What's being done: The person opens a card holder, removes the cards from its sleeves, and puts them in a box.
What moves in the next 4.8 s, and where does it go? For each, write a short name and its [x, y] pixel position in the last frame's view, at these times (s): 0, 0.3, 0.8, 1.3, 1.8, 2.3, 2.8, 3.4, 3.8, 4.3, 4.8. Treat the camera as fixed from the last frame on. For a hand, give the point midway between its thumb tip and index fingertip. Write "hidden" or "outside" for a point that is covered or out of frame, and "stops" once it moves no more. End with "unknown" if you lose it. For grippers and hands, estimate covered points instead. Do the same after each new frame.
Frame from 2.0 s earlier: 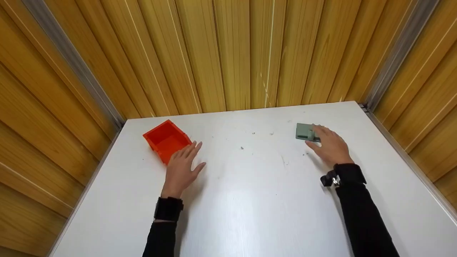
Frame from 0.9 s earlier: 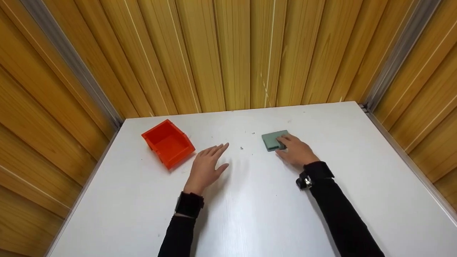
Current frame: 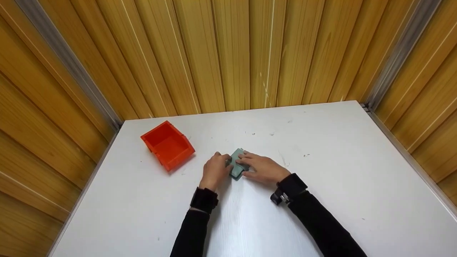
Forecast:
green card holder: [239, 163] [239, 164] [246, 168] [246, 169] [248, 164] [252, 162] [252, 163] [254, 164] [249, 165] stops
left hand: [235, 165] [237, 167] [246, 169] [243, 169] [250, 166] [255, 163] [255, 163] [254, 165] [247, 167] [246, 165] [255, 171]
right hand: [243, 169] [244, 169] [249, 169] [249, 169] [257, 168] [261, 166] [263, 167] [276, 167] stops

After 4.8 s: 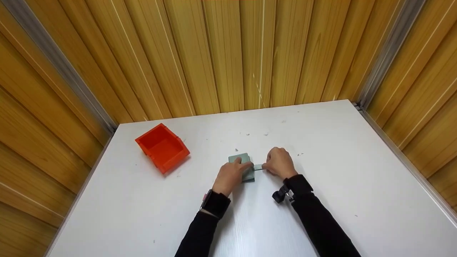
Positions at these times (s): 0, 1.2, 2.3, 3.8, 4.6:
green card holder: [242, 167] [231, 171] [251, 169] stops
black VIP card: hidden [239, 169] [258, 167] stops
left hand: [250, 171] [219, 177] [237, 171] [238, 172] [252, 166]
right hand: [272, 169] [272, 169] [291, 166] [266, 169] [266, 169]

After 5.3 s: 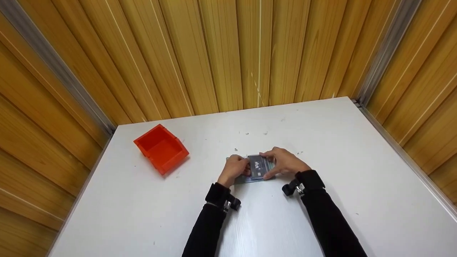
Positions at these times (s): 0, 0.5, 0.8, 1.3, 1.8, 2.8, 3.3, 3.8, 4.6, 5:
black VIP card: [256, 166] [258, 166] [258, 167] [257, 167] [257, 166] [252, 166] [249, 167] [245, 167] [237, 162] [216, 142]
left hand: [253, 164] [254, 163] [257, 165] [257, 166] [256, 166] [250, 167] [248, 167] [244, 167] [235, 163] [215, 143]

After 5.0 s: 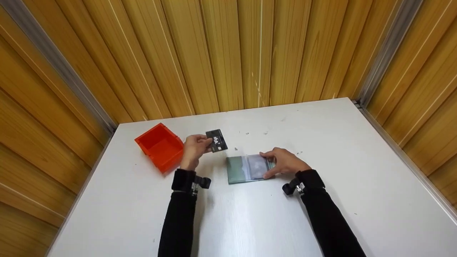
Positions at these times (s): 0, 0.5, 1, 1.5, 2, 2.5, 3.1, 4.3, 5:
black VIP card: [216, 141] [172, 131] [163, 141] [165, 146] [168, 149] [171, 152] hidden [175, 151] [171, 154]
left hand: [215, 142] [169, 133] [161, 142] [161, 148] [164, 147] [165, 149] [170, 152] [170, 152] [218, 140]

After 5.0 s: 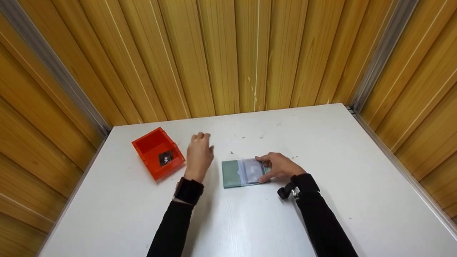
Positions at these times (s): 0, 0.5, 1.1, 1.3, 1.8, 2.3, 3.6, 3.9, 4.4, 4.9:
left hand: [214, 144] [239, 174] [239, 176] [238, 176] [238, 170] [238, 168] [252, 170] stops
right hand: [261, 172] [261, 172] [260, 174] [262, 176] [258, 176] [243, 184] [264, 173] stops

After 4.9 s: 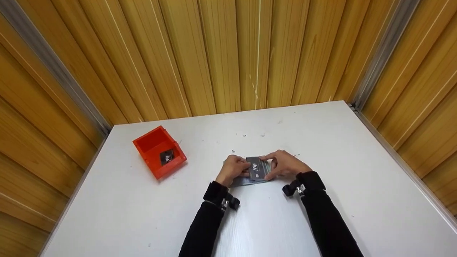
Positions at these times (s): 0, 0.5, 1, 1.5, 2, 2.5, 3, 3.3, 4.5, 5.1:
black VIP card: [255, 168] [253, 169] [242, 169] [225, 173] [216, 157] [178, 145] [159, 149] [158, 154] [167, 158] [172, 164]
left hand: [254, 168] [251, 169] [240, 170] [223, 172] [213, 159] [175, 148] [155, 152] [154, 154] [164, 158] [169, 166]

